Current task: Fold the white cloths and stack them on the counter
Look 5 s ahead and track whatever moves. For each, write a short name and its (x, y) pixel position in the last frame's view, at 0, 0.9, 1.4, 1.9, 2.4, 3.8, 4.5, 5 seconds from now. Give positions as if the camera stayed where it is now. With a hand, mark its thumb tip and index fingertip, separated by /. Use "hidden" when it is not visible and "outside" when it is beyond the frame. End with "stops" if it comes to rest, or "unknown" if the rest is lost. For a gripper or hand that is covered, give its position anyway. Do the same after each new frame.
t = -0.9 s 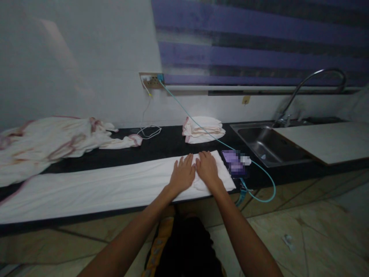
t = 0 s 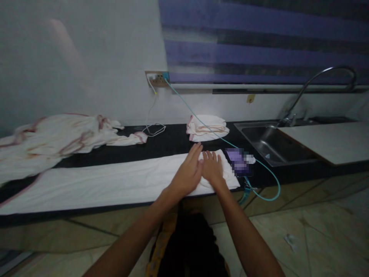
white cloth with pink trim: (124, 182) (129, 183) (127, 183) (128, 183) (129, 182) (129, 187) (141, 181) (143, 177)
left hand: (200, 162)/(201, 148) (210, 202)/(202, 169) (225, 191)/(220, 171) (223, 196)/(227, 175) (222, 167)/(224, 159) (156, 189)/(164, 173) (142, 167)/(134, 158) (187, 165)/(187, 155)
right hand: (199, 161)/(204, 153) (220, 163)/(218, 157) (233, 185)/(234, 175) (236, 197)/(236, 187) (237, 199)/(233, 192) (180, 170)/(185, 157) (186, 165)/(188, 153) (192, 160)/(195, 150)

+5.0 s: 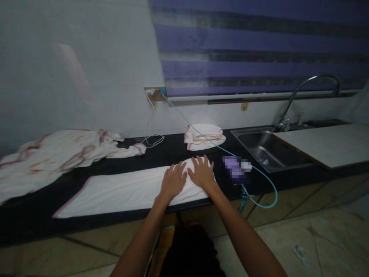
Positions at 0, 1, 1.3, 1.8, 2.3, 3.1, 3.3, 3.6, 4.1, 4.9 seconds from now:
white cloth with pink trim: (141, 189) (148, 187) (158, 185) (167, 182) (158, 185) (157, 185) (155, 186) (153, 186) (154, 183) (168, 184)
left hand: (185, 173)/(185, 164) (188, 167)/(184, 157) (196, 153)/(198, 154) (183, 157)/(183, 152) (165, 170)/(163, 164) (167, 188)/(165, 175) (149, 187)/(150, 177) (126, 177)/(108, 179) (136, 173)/(132, 179) (183, 172)/(179, 169)
right hand: (189, 169)/(193, 158) (205, 163)/(205, 161) (202, 155)/(203, 153) (198, 161)/(195, 156) (192, 174)/(187, 170) (176, 176)/(179, 164) (176, 175)/(179, 164) (174, 173)/(175, 162) (164, 182)/(165, 171) (160, 186)/(161, 168)

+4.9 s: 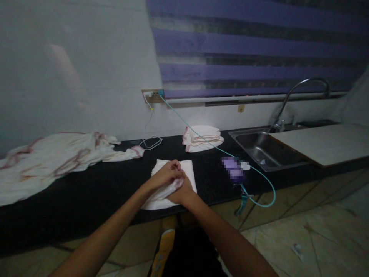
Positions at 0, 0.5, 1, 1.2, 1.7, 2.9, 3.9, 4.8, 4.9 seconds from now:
white cloth with pink trim: (168, 186) (169, 186) (168, 186) (169, 187) (169, 186) (177, 193) (179, 195) (182, 196) (181, 197)
left hand: (184, 174)/(179, 171) (177, 169)/(180, 166) (182, 173)/(187, 168) (185, 173)/(189, 166) (188, 172)/(191, 164) (188, 168)/(184, 167) (166, 168)/(170, 165) (172, 190)/(177, 182) (168, 200)/(174, 183)
right hand: (160, 189)/(161, 170) (161, 192)/(156, 176) (162, 191)/(161, 171) (160, 192)/(158, 170) (164, 193)/(162, 180) (172, 219)/(173, 190) (181, 205)/(178, 193) (182, 209)/(177, 196) (184, 211)/(177, 199)

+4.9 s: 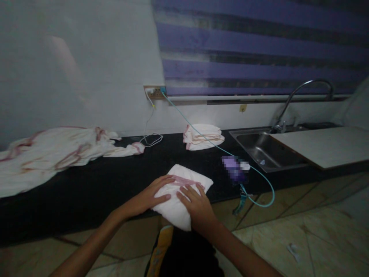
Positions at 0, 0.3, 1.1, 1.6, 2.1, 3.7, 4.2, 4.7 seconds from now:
white cloth with pink trim: (181, 195) (181, 197) (178, 200) (176, 193) (179, 194) (202, 131) (203, 131) (205, 130)
left hand: (168, 197)/(174, 180) (158, 220)/(171, 190) (171, 182)/(170, 176) (174, 181)/(174, 171) (172, 179)/(172, 173) (199, 121)/(197, 118) (200, 126)/(201, 125) (175, 153)/(173, 148)
right hand: (184, 208)/(176, 196) (182, 212)/(177, 200) (185, 176)/(185, 172) (184, 174)/(182, 171) (186, 177)/(185, 172) (206, 121)/(210, 112) (196, 128)/(197, 125) (180, 148)/(178, 147)

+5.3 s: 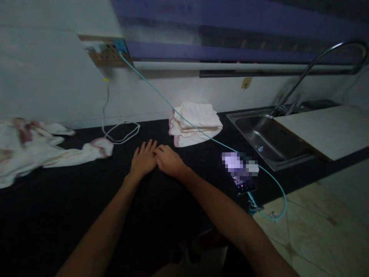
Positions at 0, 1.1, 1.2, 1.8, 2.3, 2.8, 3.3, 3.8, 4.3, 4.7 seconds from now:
left hand: (157, 153)/(156, 143) (158, 152)/(156, 143) (158, 152)/(156, 143) (158, 151)/(156, 143) (158, 152)/(156, 143) (158, 152)/(156, 143) (157, 149)/(157, 149) (155, 147)/(154, 147) (155, 151)/(156, 151) (155, 152)/(156, 153)
right hand: (157, 158)/(153, 154) (160, 159)/(154, 153) (160, 159)/(155, 152) (159, 159)/(158, 151) (159, 159)/(158, 151) (159, 158)/(159, 151) (160, 157)/(158, 149) (165, 156)/(162, 153) stops

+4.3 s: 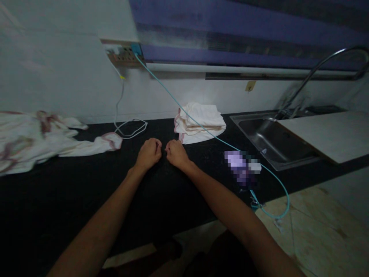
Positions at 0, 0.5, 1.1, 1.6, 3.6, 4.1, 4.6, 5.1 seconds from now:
white cloth with pink trim: (72, 147) (72, 147) (54, 152) (60, 159) (103, 171) (141, 181) (143, 187) (117, 157)
left hand: (160, 147)/(160, 147) (160, 147)/(161, 149) (134, 145)/(138, 148) (163, 150)/(167, 149) (151, 151)/(148, 153) (168, 174)/(156, 181) (143, 208)/(169, 200) (100, 166)/(104, 152)
right hand: (168, 150)/(165, 151) (167, 150)/(166, 150) (165, 152)/(164, 156) (166, 150)/(162, 146) (163, 154)/(150, 143) (163, 155)/(156, 153) (173, 154)/(173, 151) (167, 153)/(170, 147)

